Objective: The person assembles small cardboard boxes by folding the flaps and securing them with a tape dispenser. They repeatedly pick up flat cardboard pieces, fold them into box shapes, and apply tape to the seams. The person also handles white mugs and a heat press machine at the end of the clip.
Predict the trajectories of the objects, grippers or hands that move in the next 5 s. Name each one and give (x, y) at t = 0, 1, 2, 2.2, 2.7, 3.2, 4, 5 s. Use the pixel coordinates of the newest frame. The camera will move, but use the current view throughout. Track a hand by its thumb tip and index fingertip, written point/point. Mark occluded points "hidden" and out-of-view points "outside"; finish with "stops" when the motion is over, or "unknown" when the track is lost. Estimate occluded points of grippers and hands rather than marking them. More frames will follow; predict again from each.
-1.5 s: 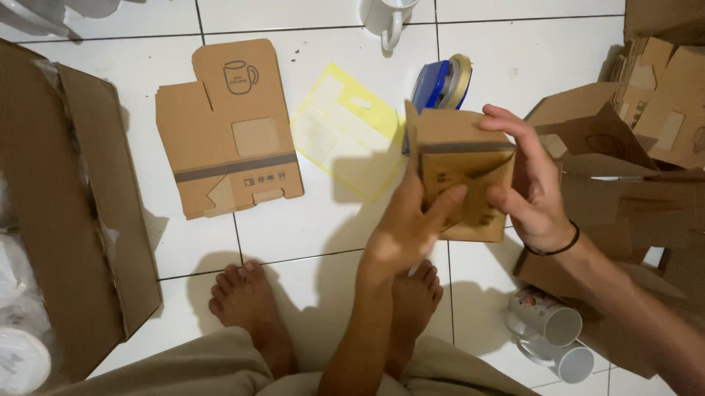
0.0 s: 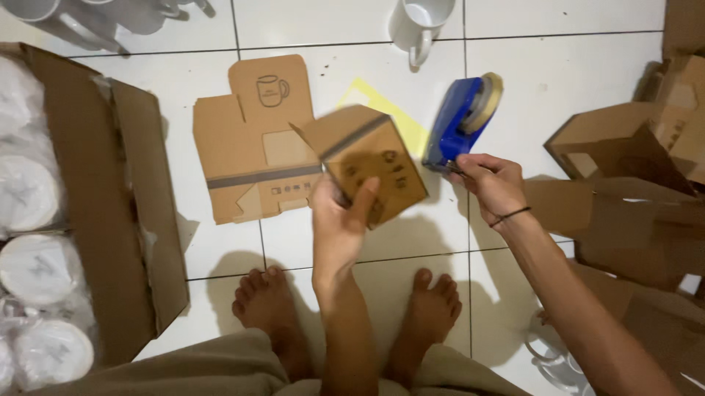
small folded cardboard mug box: (361, 163) (367, 163) (368, 168) (377, 170) (386, 162) (380, 158) (380, 144) (530, 234)
strip of clear tape: hidden (437, 172) (434, 181) (436, 208) (412, 202) (419, 202) hidden hidden
left hand: (377, 184)/(369, 175) (374, 187)/(365, 166) (383, 188)/(376, 174) (388, 193)/(384, 182) (411, 213)/(417, 197) (413, 193)/(410, 212) (420, 205)/(409, 225) (470, 199)/(472, 203)
right hand: (459, 167)/(459, 164) (437, 189)/(435, 189) (444, 194)/(443, 194) (444, 223)/(443, 211) (424, 214)/(419, 210) (423, 217)/(419, 216) (418, 210)/(432, 224) (462, 263)/(489, 235)

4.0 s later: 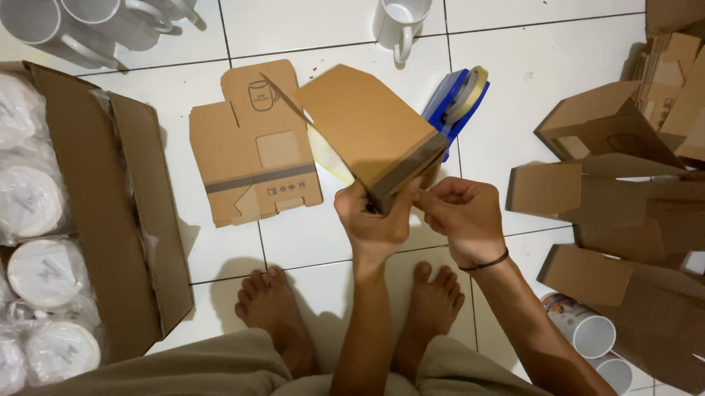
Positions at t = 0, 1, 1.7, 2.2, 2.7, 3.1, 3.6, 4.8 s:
small folded cardboard mug box: (369, 134) (526, 219) hidden hidden hidden hidden hidden hidden
left hand: (410, 190)/(400, 209) (463, 185)/(466, 191) (303, 74)/(303, 47) (12, 7)/outside outside outside outside outside
right hand: (411, 198)/(426, 212) (462, 254)/(486, 223) unknown

